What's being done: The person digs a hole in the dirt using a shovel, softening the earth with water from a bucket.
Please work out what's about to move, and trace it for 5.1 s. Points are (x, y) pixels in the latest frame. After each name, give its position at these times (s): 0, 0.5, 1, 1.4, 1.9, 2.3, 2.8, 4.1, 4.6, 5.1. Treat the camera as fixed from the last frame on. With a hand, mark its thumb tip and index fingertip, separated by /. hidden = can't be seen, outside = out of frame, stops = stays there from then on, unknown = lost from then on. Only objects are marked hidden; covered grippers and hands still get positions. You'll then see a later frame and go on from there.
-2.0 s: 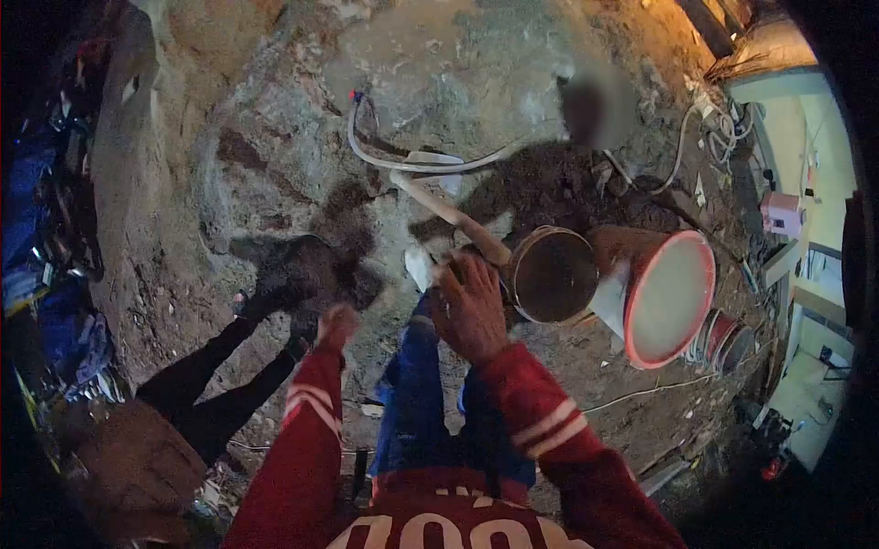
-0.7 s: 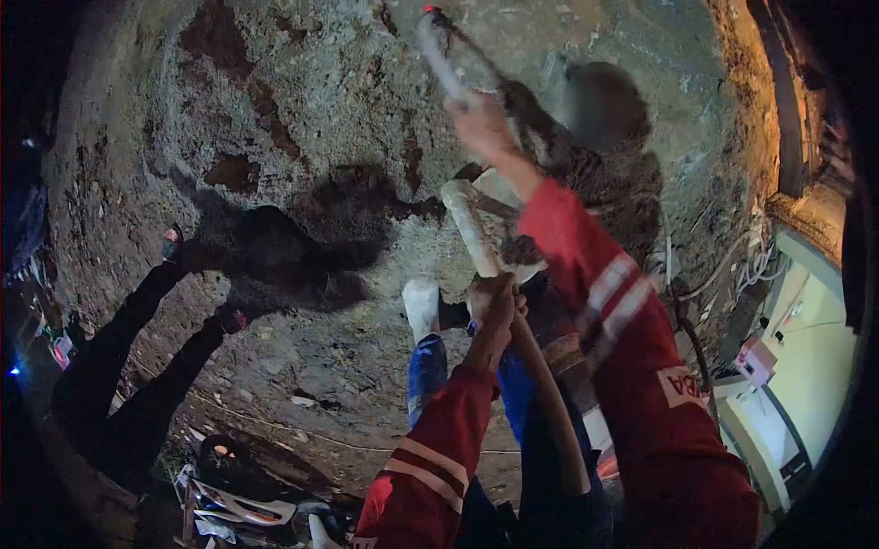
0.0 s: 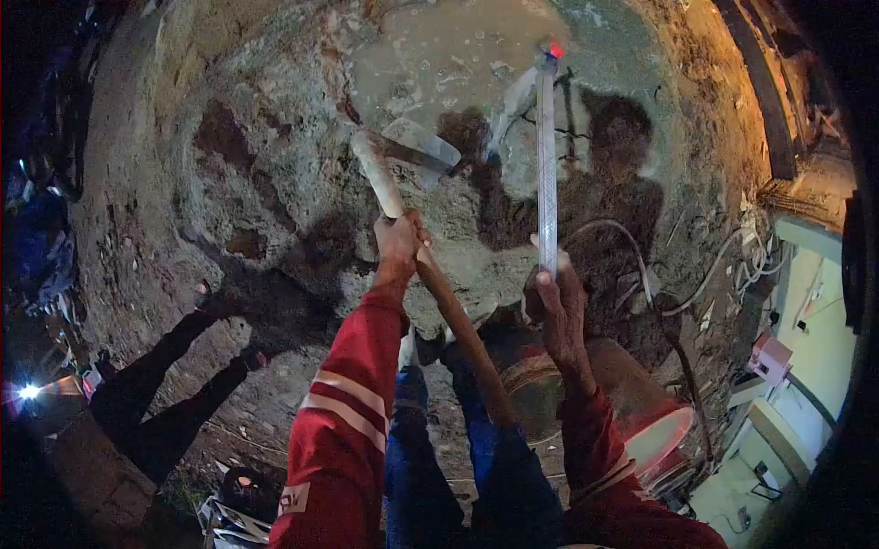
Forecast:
wooden-handled hoe: (404, 231) (448, 210) (426, 219) (406, 221) (383, 211) (371, 206) (359, 199) (305, 303) (330, 303) (314, 298)
clear water hose with red and blue tap: (548, 226) (569, 232) (496, 236) (461, 235) (417, 221) (419, 215) (401, 206) (420, 173) (425, 175) (435, 172)
left hand: (414, 211)/(412, 214) (437, 172)/(434, 175) (427, 173)/(424, 176) (410, 168)/(408, 170) (398, 164)/(400, 166) (388, 162)/(389, 165) (381, 155)/(381, 159) (331, 325)/(332, 319) (344, 318)/(346, 316) (334, 313)/(339, 302)
right hand: (549, 272)/(540, 248) (562, 285)/(547, 262) (507, 286)/(499, 273) (479, 277)/(478, 255) (448, 260)/(444, 237) (451, 257)/(448, 235) (438, 242)/(434, 223) (433, 180)/(439, 179) (435, 180)/(441, 178) (446, 177)/(454, 173)

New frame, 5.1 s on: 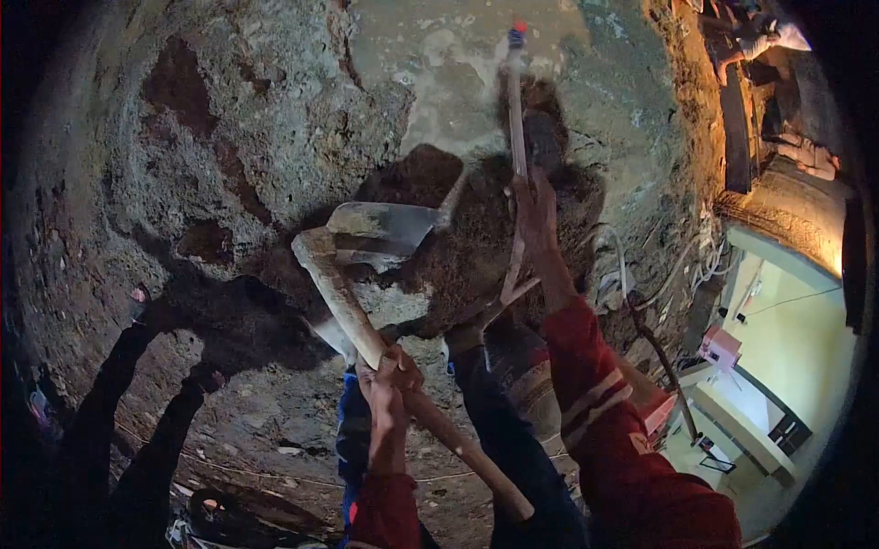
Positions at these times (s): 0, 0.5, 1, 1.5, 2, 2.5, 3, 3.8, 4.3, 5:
wooden-handled hoe: (367, 339) (372, 340) (382, 338) (389, 335) (392, 337) (400, 332) (459, 216) (480, 207) (487, 212) (483, 203)
clear water hose with red and blue tap: (521, 172) (559, 181) (625, 206) (631, 221) (649, 234) (614, 243) (577, 226) (561, 229) (563, 226) (573, 211)
left hand: (387, 354)/(386, 335) (381, 356)/(390, 344) (386, 352)/(400, 339) (387, 352)/(405, 341) (390, 350)/(404, 331) (404, 340)/(412, 325) (466, 176)/(466, 180) (491, 162)/(491, 163) (505, 169)/(503, 169) (514, 154)/(508, 152)
right hand: (519, 178)/(521, 172) (565, 185)/(551, 181) (624, 220)/(622, 206) (634, 231)/(626, 223) (632, 246)/(640, 235) (615, 259)/(602, 252) (579, 252)/(563, 245) (567, 261)/(549, 256) (569, 252)/(555, 239) (578, 236)/(561, 227)

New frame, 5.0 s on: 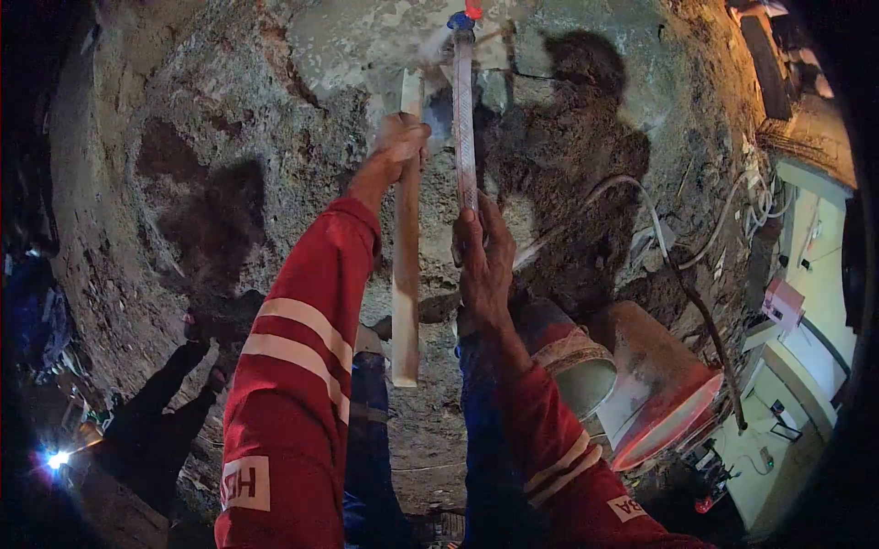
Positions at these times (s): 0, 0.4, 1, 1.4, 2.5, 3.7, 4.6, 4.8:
wooden-handled hoe: (408, 189) (410, 191) (414, 191) (405, 186) (352, 333) (367, 325) (370, 329) (372, 331)
clear water hose with red and blue tap: (466, 181) (478, 174) (476, 168) (532, 140) (607, 139) (677, 173) (708, 156) (716, 188)
left hand: (429, 129)/(424, 129) (437, 131)/(432, 127) (451, 134)/(433, 116) (423, 156)/(415, 150) (356, 352)/(365, 334) (373, 336)/(377, 319) (374, 338)/(382, 325) (375, 339)/(383, 328)
right hand: (470, 211)/(463, 202) (483, 203)/(471, 193) (483, 190)/(471, 188) (538, 156)/(522, 151) (630, 103)/(614, 104) (695, 156)/(679, 159) (708, 123)/(703, 125) (714, 145)/(711, 150)

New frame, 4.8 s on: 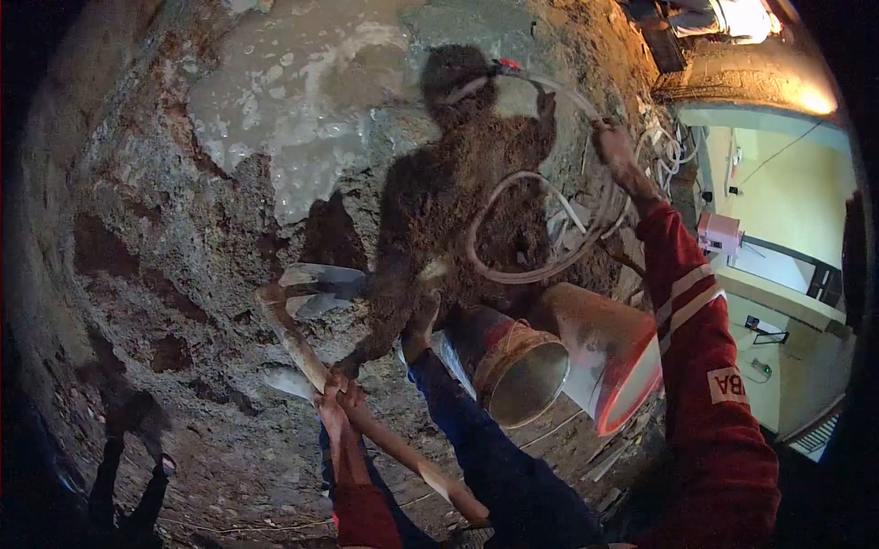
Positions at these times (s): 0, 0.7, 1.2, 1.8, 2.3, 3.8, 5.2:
wooden-handled hoe: (323, 377) (328, 376) (334, 379) (335, 379) (332, 379) (359, 354) (549, 424)
clear water hose with red and blue tap: (608, 158) (729, 146) (502, 161) (449, 238) (516, 177) (420, 320) (420, 320)
left hand: (328, 384)/(332, 372) (327, 389)/(341, 381) (340, 390)/(346, 378) (335, 388)/(344, 375) (328, 391)/(335, 370) (370, 381)/(374, 365) (330, 523)/(312, 515)
right hand: (595, 122)/(593, 126) (714, 55)/(716, 42) (489, 130)/(496, 116) (441, 265)/(441, 264) (524, 199)/(532, 180) (450, 433)/(448, 399) (529, 475)/(533, 468)

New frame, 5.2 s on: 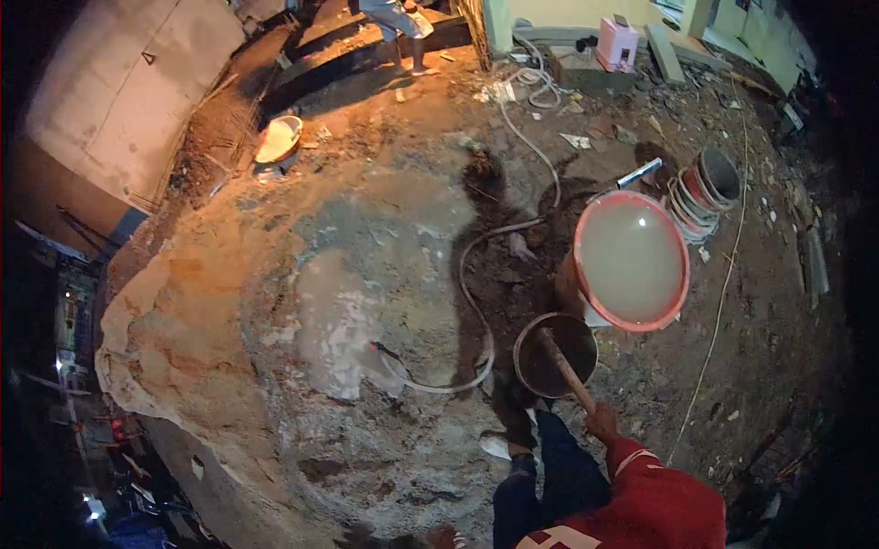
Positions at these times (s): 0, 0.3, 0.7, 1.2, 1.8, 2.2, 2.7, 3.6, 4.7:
wooden-handled hoe: (567, 373) (567, 360) (559, 356) (532, 384) (520, 398) (522, 392) (521, 397) (513, 389) (487, 411)
left hand: (424, 496)/(414, 494) (433, 494)/(424, 491) (444, 514)/(440, 511) (482, 520)/(477, 515) (467, 529)/(460, 526) (475, 528)/(474, 521) (475, 518)/(472, 514) (501, 534)/(501, 536) outside
right hand: (589, 417)/(594, 409) (594, 410)/(600, 401) (594, 407)/(600, 396) (577, 414)/(578, 403) (566, 424)/(567, 410) (566, 419)/(567, 405) (565, 422)/(565, 407) (551, 413)/(558, 402) (543, 454)/(553, 450)

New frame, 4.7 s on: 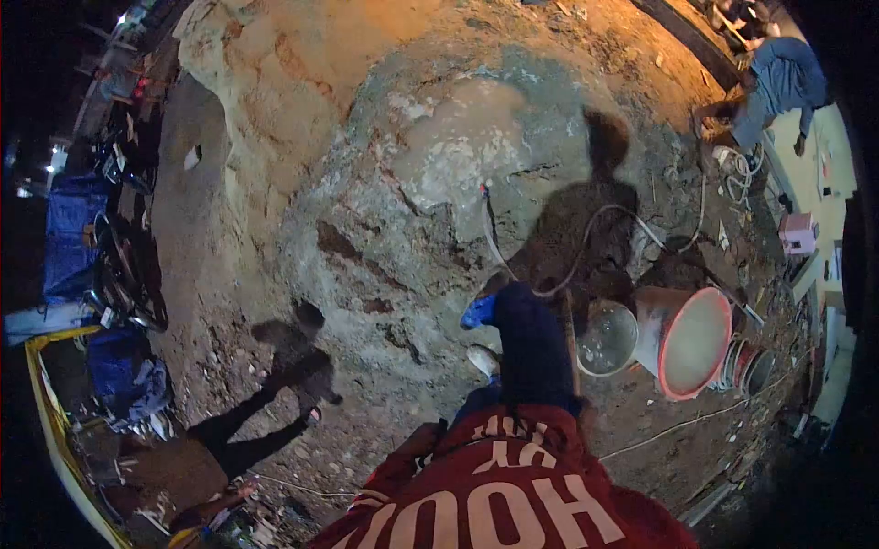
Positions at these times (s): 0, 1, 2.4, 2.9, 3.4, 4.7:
wooden-handled hoe: (569, 336) (462, 158) (390, 182) (420, 185) (414, 226) (396, 182)
left hand: (445, 437)/(447, 437) (411, 185)/(414, 194) (401, 182)/(396, 177) (423, 189)/(420, 185) (415, 236)/(413, 233) (400, 187)/(396, 183)
right hand: (577, 402)/(579, 405) (452, 207)/(467, 204) (359, 209)/(369, 214) (378, 238)/(387, 241) (366, 257)/(379, 264) (366, 222)/(377, 225)

